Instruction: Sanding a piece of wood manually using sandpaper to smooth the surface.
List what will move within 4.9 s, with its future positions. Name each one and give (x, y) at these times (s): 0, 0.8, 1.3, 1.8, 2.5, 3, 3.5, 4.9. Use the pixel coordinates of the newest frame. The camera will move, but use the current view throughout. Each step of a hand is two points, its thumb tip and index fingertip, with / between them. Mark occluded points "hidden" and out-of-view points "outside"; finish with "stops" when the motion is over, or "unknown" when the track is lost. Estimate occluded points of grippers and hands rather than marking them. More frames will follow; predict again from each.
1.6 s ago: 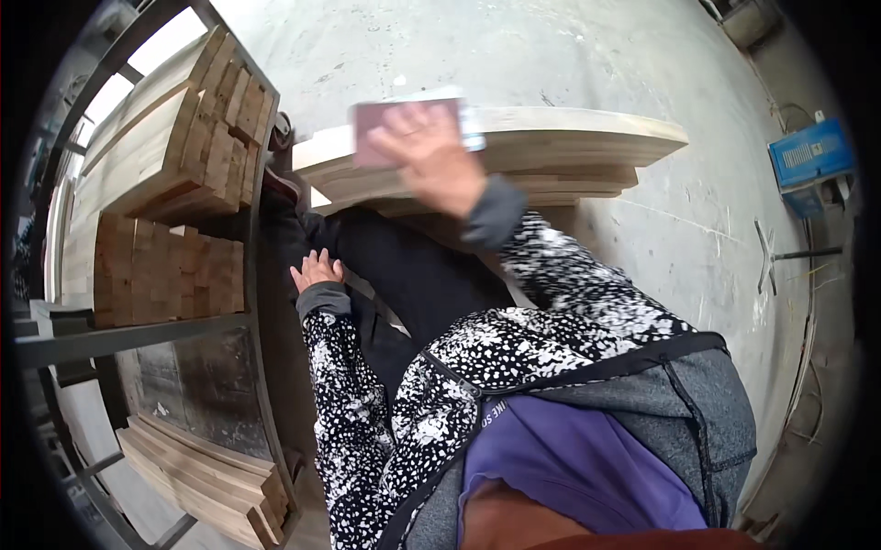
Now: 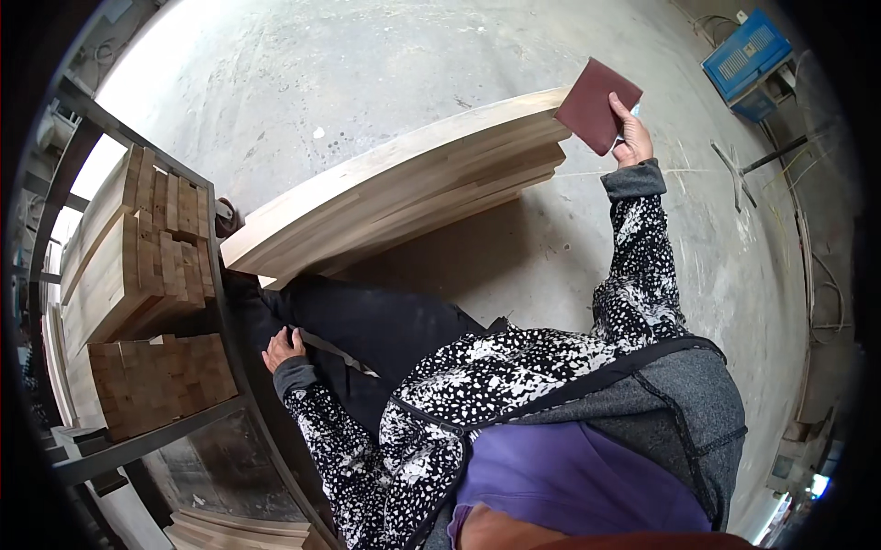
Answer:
maroon sandpaper sheet with blue backing: (599, 106) (535, 98) (481, 127) (510, 112) (329, 192) (482, 116) (359, 167) (347, 181)
right hand: (617, 95)/(606, 94) (542, 114)/(515, 89) (516, 138)/(474, 115) (536, 126)/(503, 101) (356, 197)/(313, 184) (487, 140)/(457, 110) (379, 180)/(332, 172) (354, 191)/(320, 180)

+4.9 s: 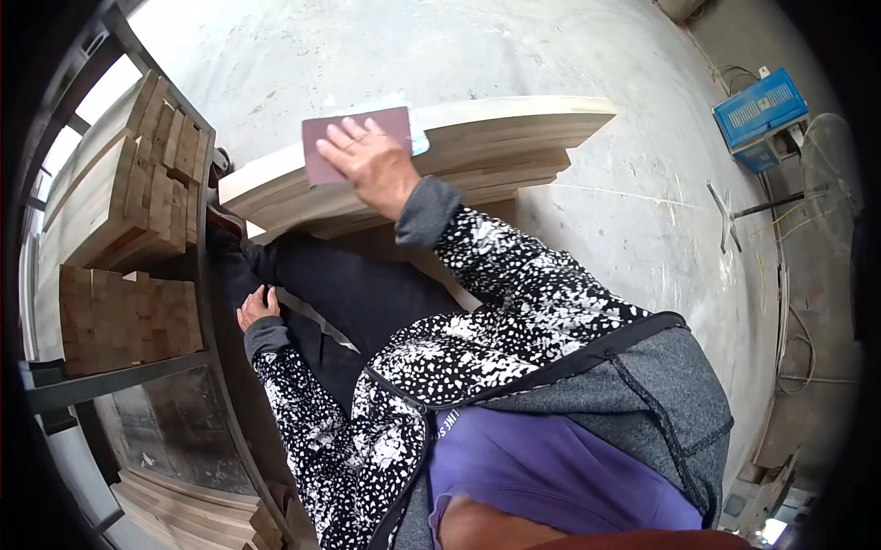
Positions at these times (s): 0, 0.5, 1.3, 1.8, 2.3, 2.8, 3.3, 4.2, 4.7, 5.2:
maroon sandpaper sheet with blue backing: (359, 143) (610, 106) (598, 109) (233, 184) (513, 108) (226, 195) (416, 119) (375, 129) (505, 105) (422, 146)
left hand: (270, 291)/(259, 288) (275, 290)/(264, 288) (282, 286)/(272, 285) (287, 289)/(278, 287) (287, 289)/(276, 286) (291, 290)/(280, 288) (285, 294)/(275, 291) (277, 295)/(267, 291) stops
right hand: (364, 155)/(333, 137) (614, 131)/(605, 103) (597, 126)/(587, 95) (248, 196)/(218, 186) (521, 141)/(480, 107) (235, 212)/(205, 209) (420, 149)/(379, 119) (382, 157)/(345, 131) (510, 130)/(485, 101) (445, 162)/(413, 139)

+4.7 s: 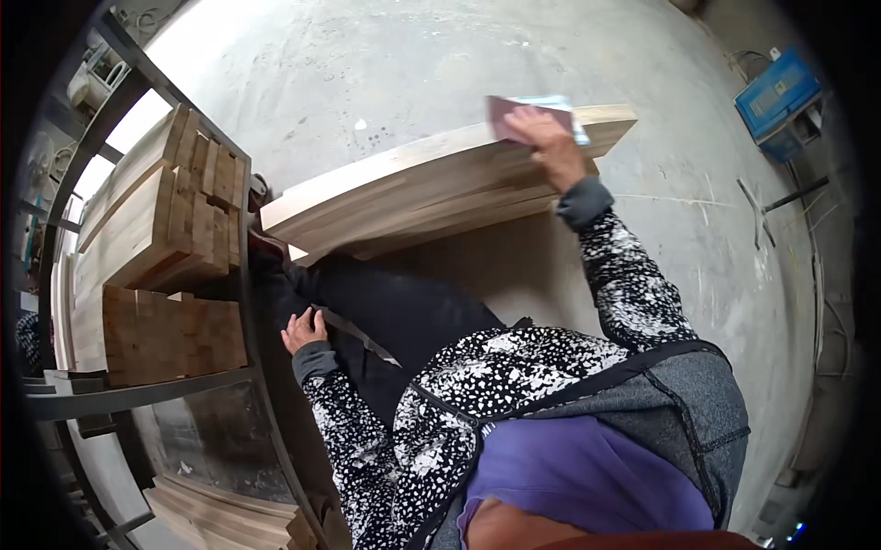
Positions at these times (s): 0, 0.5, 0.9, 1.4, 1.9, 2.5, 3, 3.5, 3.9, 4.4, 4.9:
maroon sandpaper sheet with blue backing: (533, 121) (457, 166) (628, 114) (433, 158) (553, 114) (647, 139) (631, 150) (618, 124) (527, 140) (370, 183) (427, 156)
right hand: (541, 145)/(514, 118) (480, 180)/(447, 160) (621, 131)/(609, 106) (451, 167)/(423, 151) (548, 138)/(533, 106) (654, 139)/(649, 131) (629, 148)/(624, 146) (625, 127)/(625, 127) (528, 154)/(514, 136) (385, 196)/(361, 180) (429, 176)/(413, 156)

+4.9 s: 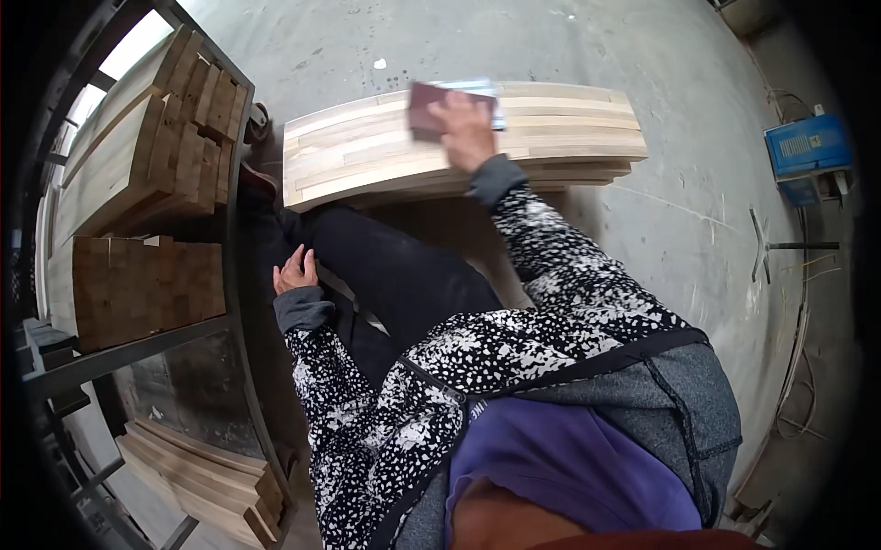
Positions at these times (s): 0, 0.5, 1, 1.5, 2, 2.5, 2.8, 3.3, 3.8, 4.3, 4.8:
maroon sandpaper sheet with blue backing: (453, 111) (337, 144) (434, 95) (314, 153) (552, 122) (406, 148) (583, 139) (535, 131) (497, 132) (623, 147) (579, 129)
left hand: (310, 251)/(301, 245) (314, 252)/(306, 246) (315, 250)/(307, 243) (319, 250)/(311, 243) (296, 168)/(278, 164) (292, 174)/(290, 173) (295, 171)/(291, 170) (289, 159)/(283, 158) (291, 128)/(283, 129) (281, 135)/(273, 137) (291, 143)/(282, 146)
right hand: (451, 133)/(437, 107) (325, 162)/(310, 154) (428, 109)/(408, 89) (295, 178)/(273, 159) (526, 125)/(518, 100) (400, 174)/(371, 152) (547, 136)/(543, 110) (509, 143)/(497, 112) (479, 156)/(462, 127) (587, 137)/(590, 116) (551, 133)/(551, 108)

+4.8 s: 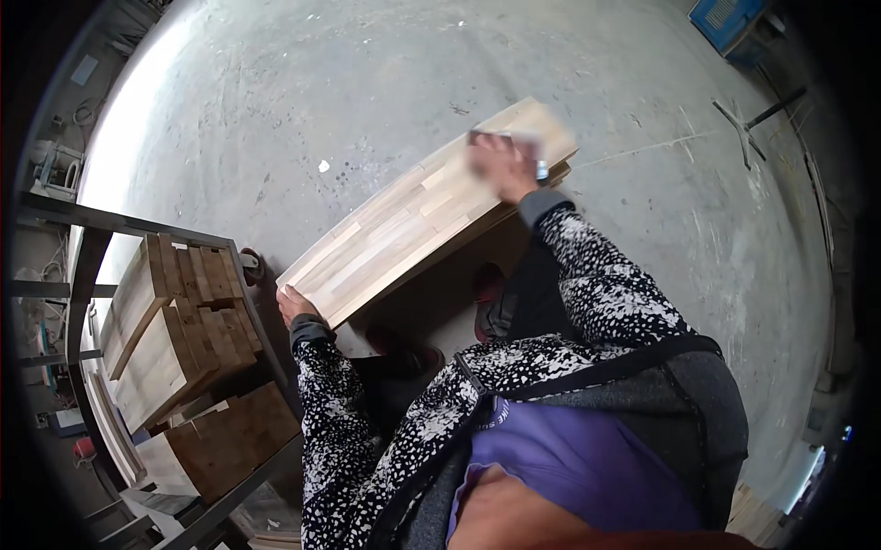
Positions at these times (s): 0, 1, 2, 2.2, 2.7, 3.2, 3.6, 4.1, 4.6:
maroon sandpaper sheet with blue backing: (505, 155) (499, 139) (381, 265) (462, 197) (410, 236) (597, 140) (371, 286) (495, 134) (455, 164)
long pale laminated wooden board: (424, 206) (397, 223) (420, 206) (419, 206) (417, 207) (421, 208) (415, 209) (394, 224) (386, 233)
right hand: (484, 173)/(473, 151) (465, 148)/(462, 125) (378, 289)/(355, 262) (444, 221)/(432, 193) (399, 270)/(381, 243) (550, 137)/(553, 116) (376, 313)/(350, 294) (453, 146)/(453, 126) (439, 182)/(424, 160)

